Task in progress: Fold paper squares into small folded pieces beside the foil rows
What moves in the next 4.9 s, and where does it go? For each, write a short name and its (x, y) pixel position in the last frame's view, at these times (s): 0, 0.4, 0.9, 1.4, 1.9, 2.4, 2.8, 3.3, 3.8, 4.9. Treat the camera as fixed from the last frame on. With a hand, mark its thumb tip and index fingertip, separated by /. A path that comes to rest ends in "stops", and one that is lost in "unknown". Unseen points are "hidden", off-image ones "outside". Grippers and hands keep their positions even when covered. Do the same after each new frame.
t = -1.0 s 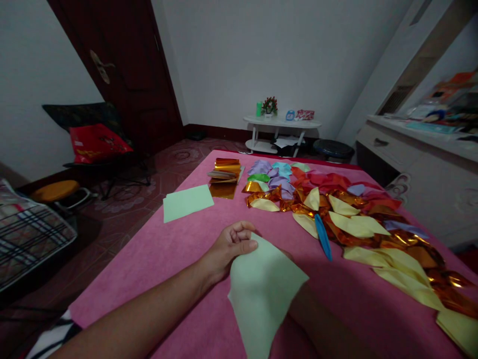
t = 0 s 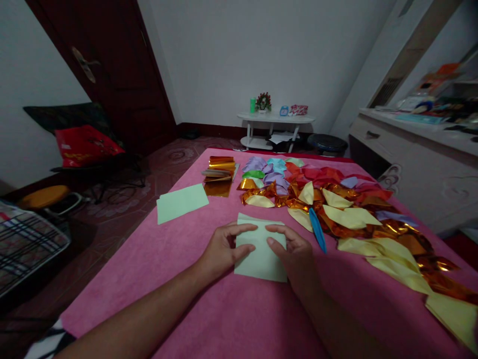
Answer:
light green paper sheet: (260, 248) (256, 247) (255, 240) (258, 237) (258, 237) (256, 236) (258, 236) (256, 235) (259, 234) (258, 242)
left hand: (258, 248)/(259, 230) (257, 249)/(256, 227) (254, 240)/(256, 239) (250, 239)/(256, 236) (250, 240)/(253, 226) (251, 241)/(251, 226) (254, 246)/(257, 233) (248, 234)/(250, 241) (248, 237)/(246, 221) (248, 236)/(249, 235)
right hand: (268, 238)/(267, 229) (262, 246)/(262, 224) (265, 242)/(261, 238) (271, 238)/(265, 238) (276, 237)/(269, 231) (271, 237)/(267, 231) (266, 242)/(264, 236) (270, 237)/(267, 235) (271, 238)/(272, 229) (271, 239)/(269, 230)

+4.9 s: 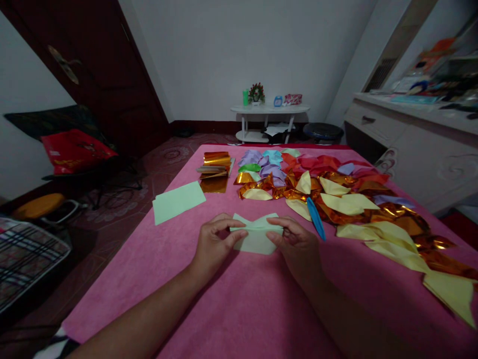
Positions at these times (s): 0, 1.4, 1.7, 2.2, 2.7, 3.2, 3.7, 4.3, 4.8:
light green paper sheet: (256, 235) (260, 252) (262, 254) (262, 257) (263, 256) (266, 254) (271, 239) (269, 241) (267, 238)
left hand: (246, 230)/(247, 229) (259, 240)/(262, 242) (261, 241)/(261, 245) (260, 243)/(260, 247) (261, 243)/(265, 246) (261, 243)/(263, 246) (250, 230)/(253, 238) (256, 236)/(258, 234) (249, 229)/(249, 234)
right hand: (269, 231)/(267, 222) (266, 236)/(270, 233) (265, 238)/(268, 228) (264, 240)/(261, 234) (271, 236)/(271, 242) (273, 233)/(273, 240) (289, 219)/(287, 224) (286, 222)/(284, 227) (285, 223)/(282, 227)

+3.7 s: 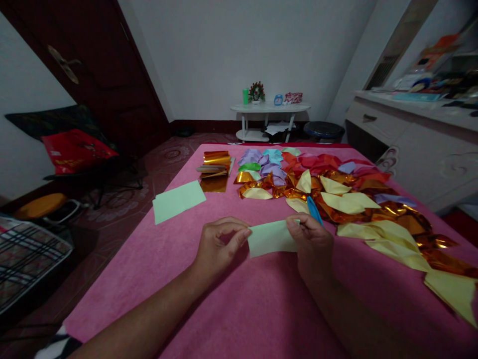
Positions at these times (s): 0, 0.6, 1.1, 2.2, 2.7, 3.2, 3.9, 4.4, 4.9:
light green paper sheet: (271, 238) (269, 240) (267, 237) (265, 248) (264, 254) stops
left hand: (250, 229)/(252, 238) (256, 235)/(258, 233) (248, 228)/(249, 233) (255, 235)/(257, 237) (258, 241)/(259, 239) (257, 239)/(256, 243) (256, 238)/(253, 241) (255, 238)/(252, 243) (258, 241)/(256, 242)
right hand: (289, 219)/(287, 223) (286, 221)/(284, 227) (285, 222)/(282, 227) (277, 227)/(276, 231) (273, 229)/(272, 233) stops

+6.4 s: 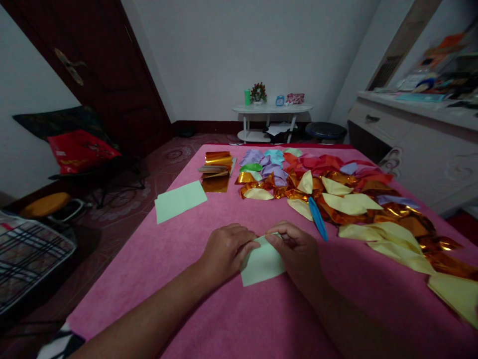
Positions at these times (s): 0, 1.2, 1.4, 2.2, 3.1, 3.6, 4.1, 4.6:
light green paper sheet: (263, 261) (265, 256) (265, 256) (267, 252) (268, 245) stops
left hand: (259, 244)/(259, 247) (254, 240)/(257, 241) (253, 238)/(256, 240) (251, 235)/(253, 239) (248, 232)/(251, 233) stops
right hand: (268, 234)/(267, 238) (274, 230)/(273, 233) (274, 229)/(274, 232) (277, 226)/(278, 229) (280, 222)/(282, 224) stops

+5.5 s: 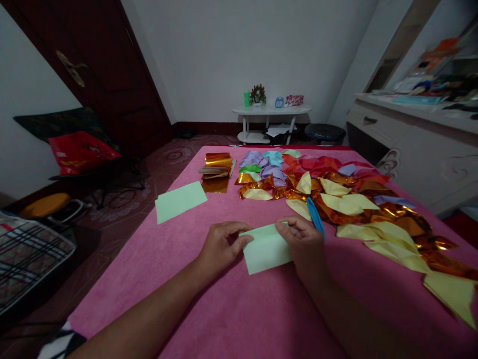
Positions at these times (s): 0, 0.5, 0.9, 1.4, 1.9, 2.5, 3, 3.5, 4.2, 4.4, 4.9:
light green paper sheet: (267, 248) (260, 259) (257, 263) (263, 254) (265, 240) (258, 267) (256, 235) (254, 243) (254, 235) (254, 236) (255, 239)
left hand: (251, 236)/(255, 234) (255, 239)/(260, 242) (254, 242)/(258, 244) (253, 235)/(253, 242) (247, 226)/(248, 212) (265, 253)/(269, 246) (252, 228)/(245, 238) (247, 226)/(246, 236) (241, 225)/(246, 226) (253, 250)/(253, 226) (245, 238)/(252, 232)
right hand: (277, 223)/(278, 226) (265, 233)/(265, 236) (261, 238)/(259, 245) (272, 228)/(273, 240) (278, 219)/(275, 217) (262, 229)/(256, 235) (272, 222)/(265, 227) (269, 232)/(262, 214) (276, 235)/(260, 233) (276, 236)/(264, 234) (280, 238)/(266, 236)

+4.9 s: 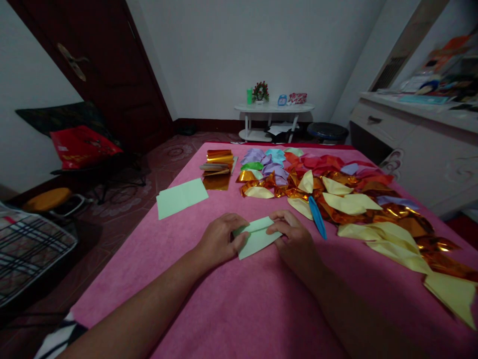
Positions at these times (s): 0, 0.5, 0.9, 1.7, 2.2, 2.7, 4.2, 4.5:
light green paper sheet: (256, 236) (251, 234) (254, 235) (255, 235) (255, 234) (253, 235) (254, 226) (254, 226)
left hand: (246, 235)/(253, 230) (236, 217)/(234, 225) (243, 223)/(236, 214) (248, 221)/(245, 216) (244, 219)/(243, 204) (240, 226)/(241, 216) (244, 225)/(236, 233) (241, 230)/(239, 227)
right hand: (281, 236)/(267, 234) (280, 239)/(265, 238) (282, 216)/(274, 214) (272, 222)/(273, 215) (273, 218)/(276, 216) (272, 226)/(266, 227) (270, 226)/(272, 237) (271, 227)/(272, 233)

